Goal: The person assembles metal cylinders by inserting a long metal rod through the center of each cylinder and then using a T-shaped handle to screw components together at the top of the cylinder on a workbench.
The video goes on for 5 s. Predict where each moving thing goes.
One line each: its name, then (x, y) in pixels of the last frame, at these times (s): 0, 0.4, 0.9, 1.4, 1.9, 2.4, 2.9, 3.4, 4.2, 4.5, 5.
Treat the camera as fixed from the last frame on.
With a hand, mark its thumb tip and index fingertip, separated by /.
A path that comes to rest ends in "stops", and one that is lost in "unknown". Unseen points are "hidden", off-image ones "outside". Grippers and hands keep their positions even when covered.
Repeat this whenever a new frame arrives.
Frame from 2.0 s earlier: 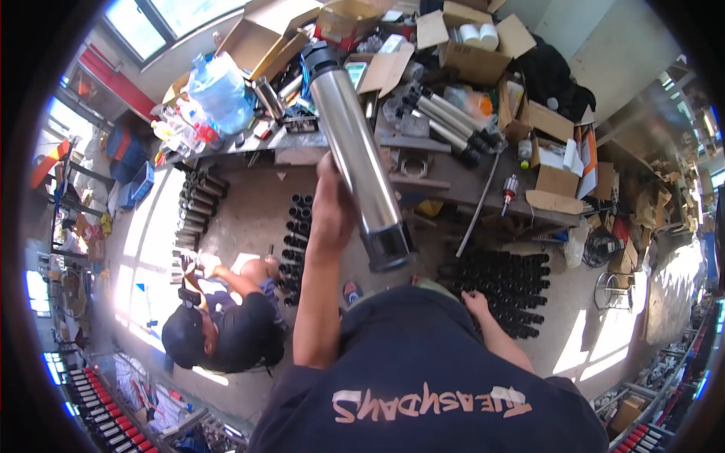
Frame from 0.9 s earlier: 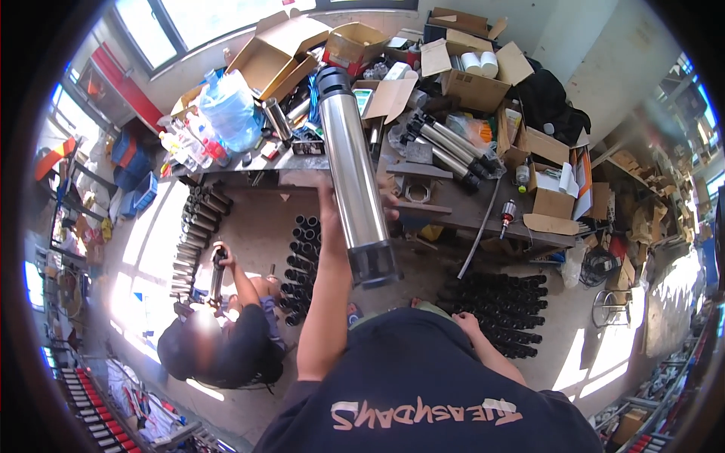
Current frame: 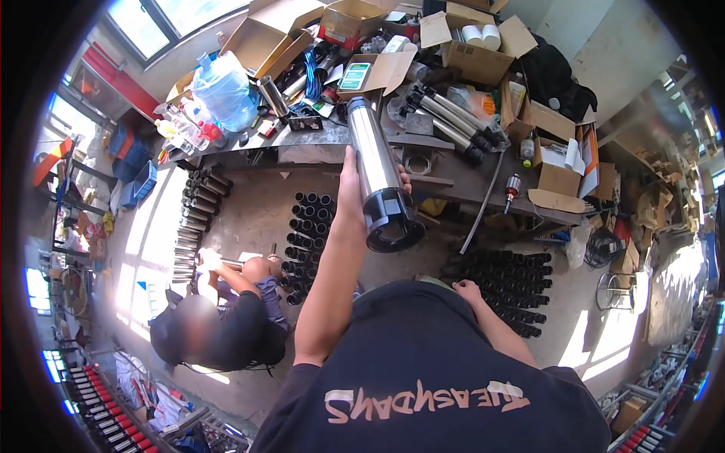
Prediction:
steel cylinder with black end caps: (376, 168) (382, 160) (386, 152) (370, 148) (360, 151) (385, 159) (382, 153) (389, 163) (393, 162) (392, 167) (473, 274)
left hand: (348, 146)/(394, 161) (363, 143)/(408, 146) (363, 144)/(408, 143) (341, 153)/(395, 163) (324, 159)/(379, 153) (359, 155)/(405, 170) (358, 154)/(406, 171) (363, 154)/(411, 164) (369, 151)/(412, 161) (365, 155)/(415, 168) (448, 297)/(460, 277)
right hand: (452, 284)/(457, 287) (464, 266)/(468, 267) (459, 254)/(468, 255) (457, 297)/(468, 299) (453, 279)/(459, 280) (460, 292)/(466, 294) (452, 292)/(457, 295) (451, 296)/(456, 299) (453, 289)/(458, 291) (454, 289)/(458, 292) (504, 306)/(528, 287)

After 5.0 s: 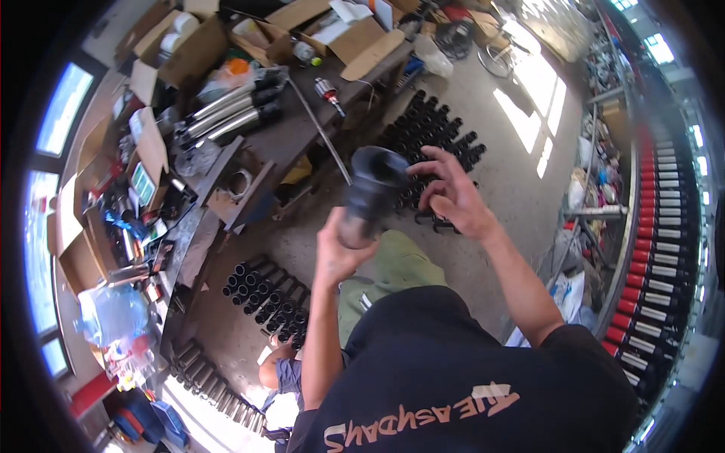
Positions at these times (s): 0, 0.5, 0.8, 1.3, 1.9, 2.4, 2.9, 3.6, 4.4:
steel cylinder with black end caps: (367, 204) (408, 233) (421, 222) hidden hidden hidden hidden hidden hidden
steel cylinder with black end caps: hidden hidden hidden (336, 334) (306, 336) (179, 192) (198, 172) (176, 188) (189, 195)
long metal rod: (321, 128) (321, 128) (321, 128) (326, 129) (333, 130) (374, 149) (320, 143) (158, 247) (171, 139)
left hand: (371, 248)/(360, 222) (373, 301)/(365, 299) (347, 352)/(348, 354) (335, 329)/(331, 338) (345, 358)/(323, 353) (150, 176)/(149, 183) (197, 157)/(174, 153) (184, 172)/(158, 200) (179, 229)/(172, 232)
right hand: (416, 205)/(417, 162) (414, 235)/(426, 229) (430, 224)/(441, 221) (421, 157)/(427, 148) (353, 152)/(358, 162) (419, 186)/(431, 193) (392, 183)/(405, 188) (314, 282)/(279, 273) (146, 64)/(155, 55)

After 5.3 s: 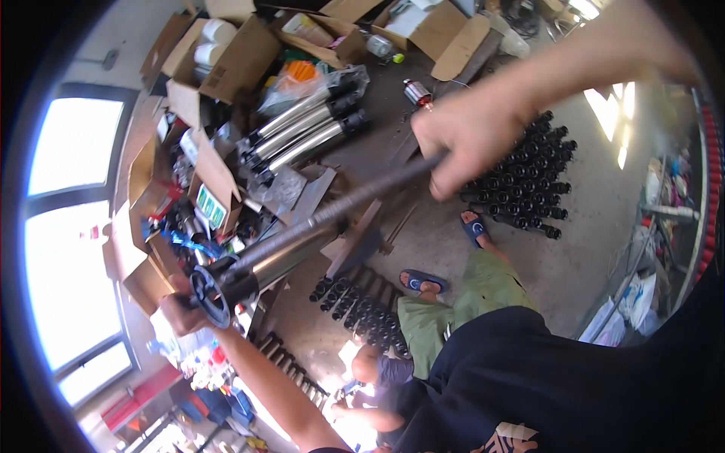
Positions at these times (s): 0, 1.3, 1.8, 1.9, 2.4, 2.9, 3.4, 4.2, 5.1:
steel cylinder with black end caps: (285, 255) (285, 255) (285, 255) (285, 255) (285, 255) (285, 255) (288, 245) (356, 343) (345, 315)
long metal rod: (323, 215) (250, 228) (222, 283) (220, 238) (227, 158) (292, 183) (360, 78) (457, 177) (444, 162)
left hand: (172, 273)/(189, 300) (297, 344)/(295, 349) (214, 312)/(208, 328) (202, 295)/(197, 312) (195, 266)/(183, 277) (203, 265)/(184, 271) (304, 259)/(285, 247) (348, 364)/(365, 336) (326, 354)/(360, 312)
right hand: (439, 201)/(470, 174) (204, 108)/(201, 93) (290, 61)/(289, 36) (313, 48)/(305, 27) (354, 54)/(355, 28) (432, 132)/(449, 99) outside (508, 217)/(514, 222) (491, 203)/(500, 211)

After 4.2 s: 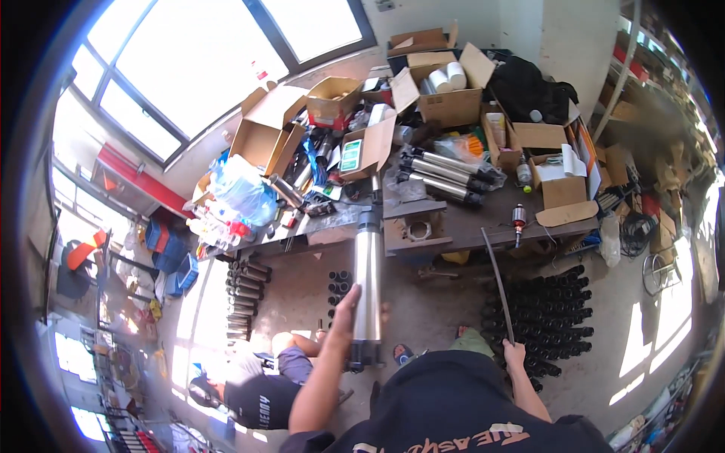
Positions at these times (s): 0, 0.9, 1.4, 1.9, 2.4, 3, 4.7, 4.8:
steel cylinder with black end caps: (367, 285) (397, 252) (411, 249) (400, 260) (395, 255) (408, 285) hidden hidden
long metal rod: (500, 287) (501, 273) (502, 275) (502, 269) (498, 266) (485, 234) stops
left hand: (355, 284)/(379, 284) (375, 249)/(412, 250) (384, 249)/(423, 246) (379, 257)/(417, 250) (379, 251)/(412, 255) (420, 314)/(417, 294) (352, 385)/(357, 386) (353, 392)/(357, 390)
right hand: (505, 338)/(506, 347) (503, 324)/(504, 334) (504, 324)/(506, 334) (501, 315)/(500, 324) (485, 303)/(485, 309) (471, 269)/(476, 252) (504, 266)/(492, 275) (498, 267)/(490, 276)

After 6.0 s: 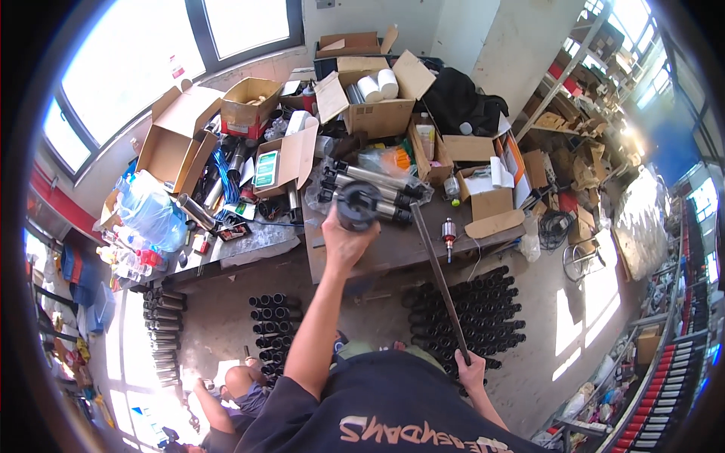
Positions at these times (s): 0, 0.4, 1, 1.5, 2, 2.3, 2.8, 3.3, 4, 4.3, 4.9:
steel cylinder with black end caps: (356, 224) (339, 238) (334, 245) (334, 247) (334, 249) (330, 261) (322, 256) (312, 247) (312, 247) (312, 247) (335, 242)
long metal rod: (441, 283) (428, 269) (323, 280) (356, 271) (332, 282) (310, 292) (259, 314) (285, 237) (312, 218) (311, 214) (356, 216)
left hand: (373, 219)/(355, 202) (360, 237)/(356, 203) (366, 238)/(367, 206) (360, 197)/(341, 192) (366, 192)/(357, 180) (367, 214)/(355, 205) (274, 317)/(260, 313) (257, 298)/(248, 307) (237, 211)/(231, 222) (243, 207)/(241, 219) (312, 204)/(341, 216)
right hand: (458, 352)/(462, 362) (484, 324)/(491, 333) (431, 345)/(430, 312) (256, 347)/(237, 359) (264, 233)/(257, 246) (454, 158)/(457, 163) (390, 329)/(405, 344) (333, 224)/(333, 206) (425, 171)/(440, 173) (432, 174)/(449, 174) (460, 198)/(466, 196)

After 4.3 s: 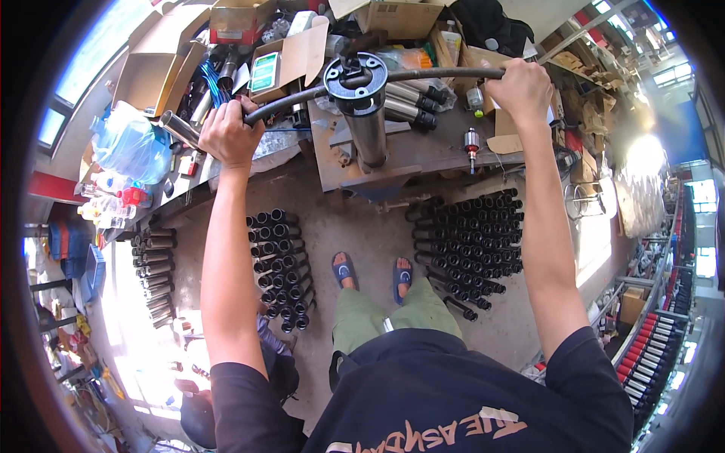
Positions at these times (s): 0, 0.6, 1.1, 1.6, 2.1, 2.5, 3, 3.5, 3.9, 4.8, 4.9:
steel cylinder with black end caps: (366, 127) (383, 127) (540, 230) (422, 230) (396, 243) (418, 251) (418, 291) (419, 280) (419, 289) (414, 287) (410, 288)
long metal rod: (374, 77) (457, 84) (501, 197) (480, 174) (477, 182) (477, 182) (477, 182) (483, 188) (488, 196) (494, 205) (494, 205)
left hand: (247, 96)/(242, 112) (335, 92)/(367, 108) (370, 166)/(445, 141) (336, 198)/(393, 182) (313, 208)/(373, 185) (314, 208)/(379, 183) (310, 215)/(374, 198) (327, 214)/(378, 196) (332, 215)/(371, 207) (323, 210)/(373, 203) (321, 213)/(372, 203)
right hand: (487, 71)/(504, 75) (506, 105)/(511, 104) (471, 230)/(476, 245) (441, 182)/(439, 190) (456, 242)/(458, 247) (453, 253)/(454, 257) (443, 250)/(445, 251) (440, 195)/(441, 197) (446, 196)/(457, 190) (452, 256)/(460, 249) (450, 254)/(458, 247)

